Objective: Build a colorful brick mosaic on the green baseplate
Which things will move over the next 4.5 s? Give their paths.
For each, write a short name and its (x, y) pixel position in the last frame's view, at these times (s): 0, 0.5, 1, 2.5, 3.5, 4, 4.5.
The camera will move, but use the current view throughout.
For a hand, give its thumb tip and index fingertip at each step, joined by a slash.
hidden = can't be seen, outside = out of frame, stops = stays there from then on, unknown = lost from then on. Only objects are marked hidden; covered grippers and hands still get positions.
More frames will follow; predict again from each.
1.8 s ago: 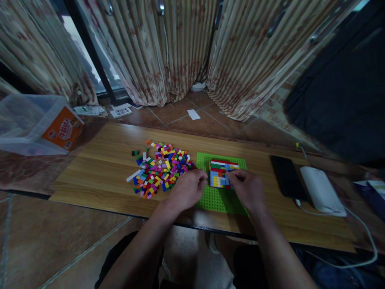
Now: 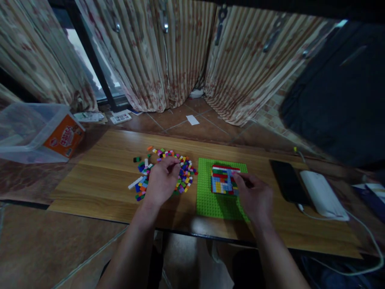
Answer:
small magenta brick: hidden hidden hidden (177, 171) (232, 169) (234, 176) (232, 178)
left hand: (180, 165)/(182, 164) (182, 166)/(185, 165) (180, 166)/(183, 167) (161, 160)/(165, 160) (165, 161)/(166, 159) (171, 162)/(172, 160) (170, 162)/(171, 161)
right hand: (234, 173)/(233, 175) (233, 174)/(232, 180) (234, 176)/(234, 180) (185, 180)/(178, 172) (235, 171)/(230, 171) (234, 176)/(234, 183) (238, 175)/(234, 182)

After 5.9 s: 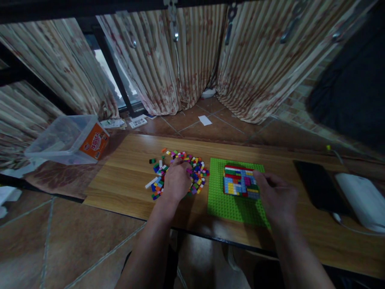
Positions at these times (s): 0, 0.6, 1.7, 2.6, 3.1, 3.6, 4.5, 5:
small magenta brick: hidden (245, 173) (258, 178) (254, 180) (253, 182) (252, 182) stops
left hand: (185, 173)/(191, 171) (190, 167)/(193, 167) (223, 185)/(222, 177) (230, 193)/(231, 183) (231, 194)/(230, 182) (193, 161)/(194, 157) (167, 160)/(168, 159) (199, 182)/(200, 185)
right hand: (255, 171)/(252, 178) (247, 172)/(242, 178) (261, 178)/(260, 178) (255, 180)/(252, 180) (253, 181)/(253, 182) (223, 184)/(220, 183) (181, 198)/(180, 193) (195, 183)/(195, 182)

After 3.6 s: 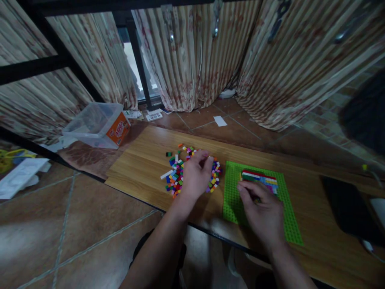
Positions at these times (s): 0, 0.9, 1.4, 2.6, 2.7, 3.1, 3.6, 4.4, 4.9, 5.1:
small blue brick: hidden (197, 191) hidden (224, 178) (227, 179) (244, 185) (235, 180) (234, 180) (236, 182) (239, 183)
small yellow brick: hidden (194, 191) hidden (229, 179) (232, 180) (249, 186) (240, 180) (239, 181) (241, 182) (244, 184)
small orange brick: hidden hidden hidden (232, 181) (236, 182) (254, 188) (245, 181) (243, 181) (246, 183) (249, 185)
small red brick: hidden hidden hidden (236, 182) (240, 184) (260, 189) (275, 188) (274, 187) (274, 187) hidden
left hand: (211, 159)/(212, 155) (185, 154)/(186, 153) (214, 180)/(215, 184) (237, 187)/(233, 187) (241, 188)/(235, 188) (258, 194)/(254, 191) (249, 187)/(243, 189) (243, 186)/(242, 189) (246, 188)/(245, 191) (250, 189)/(247, 190)
right hand: (240, 187)/(236, 186) (194, 194)/(193, 188) (210, 181)/(210, 180) (239, 186)/(237, 186) (242, 186)/(240, 188) (266, 188)/(257, 192) (279, 187)/(272, 190) (275, 185)/(272, 190) (276, 185)/(274, 190) (270, 185)/(263, 188)

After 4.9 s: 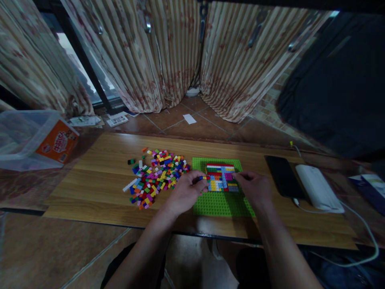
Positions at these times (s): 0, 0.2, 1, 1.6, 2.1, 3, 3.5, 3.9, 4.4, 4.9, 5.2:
small blue brick: (200, 178) (203, 178) (210, 183) (209, 183) (202, 177) (199, 177) (200, 177) (202, 176) (210, 178) (207, 176) (205, 176)
small yellow brick: (205, 177) (207, 178) (214, 183) (214, 184) (206, 177) (204, 176) (204, 177) (206, 175) (214, 178) (211, 176) (208, 176)
small orange brick: (208, 177) (211, 178) (218, 184) (218, 184) (237, 174) (236, 175) (234, 174) hidden hidden hidden hidden
left hand: (208, 182)/(208, 185) (211, 183)/(210, 183) (219, 187)/(217, 191) (218, 189)/(216, 190) (211, 180)/(209, 184) (209, 180)/(206, 183) (207, 180)/(207, 184) (209, 178)/(209, 180) (217, 182)/(216, 181) (213, 179)/(212, 181) (210, 179)/(209, 181)
right hand: (234, 173)/(234, 177) (227, 174)/(223, 178) (218, 183)/(216, 189) (220, 182)/(218, 187) (238, 173)/(239, 177) (239, 167)/(236, 178) (232, 169)/(234, 178) (238, 167)/(237, 177) (217, 180)/(215, 184) (236, 173)/(235, 180) (240, 175)/(237, 179)

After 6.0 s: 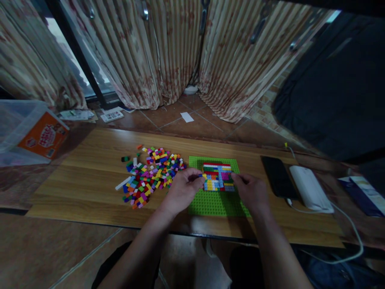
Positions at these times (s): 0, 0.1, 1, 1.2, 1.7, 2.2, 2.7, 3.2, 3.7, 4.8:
small blue brick: (200, 175) (201, 175) (203, 178) (204, 178) (209, 181) (211, 181) (205, 178) stops
small yellow brick: (205, 175) (205, 175) (208, 178) (208, 178) (214, 182) (216, 180) (235, 175) (232, 176) stops
left hand: (206, 179)/(206, 181) (205, 179)/(206, 180) (208, 183)/(209, 184) (209, 184)/(210, 183) (214, 186)/(212, 188) (214, 186)/(212, 191) (208, 184)/(206, 187) stops
right hand: (232, 173)/(231, 180) (234, 174)/(231, 181) (231, 174)/(230, 180) (233, 172)/(230, 178) (214, 181)/(212, 186) (218, 177)/(216, 183) (237, 175)/(235, 174) (234, 177)/(232, 177) stops

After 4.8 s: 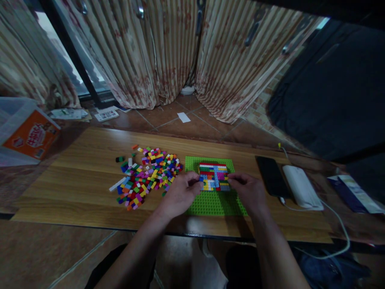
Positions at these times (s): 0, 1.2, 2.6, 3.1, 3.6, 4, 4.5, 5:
small blue brick: (201, 179) (208, 179) (201, 176) (201, 177) (202, 177) (202, 177) (202, 177) (210, 181)
left hand: (204, 184)/(203, 189) (211, 182)/(209, 183) (204, 181)/(203, 182) (204, 182)/(204, 182) (203, 181)/(204, 182) (203, 181)/(203, 182) (204, 182)/(204, 180) (212, 185)/(211, 184)
right hand: (228, 178)/(227, 177) (212, 181)/(210, 183) (228, 176)/(226, 175) (228, 175)/(227, 176) (232, 172)/(229, 173) (227, 174)/(228, 172) (228, 173)/(230, 172) (213, 184)/(211, 182)

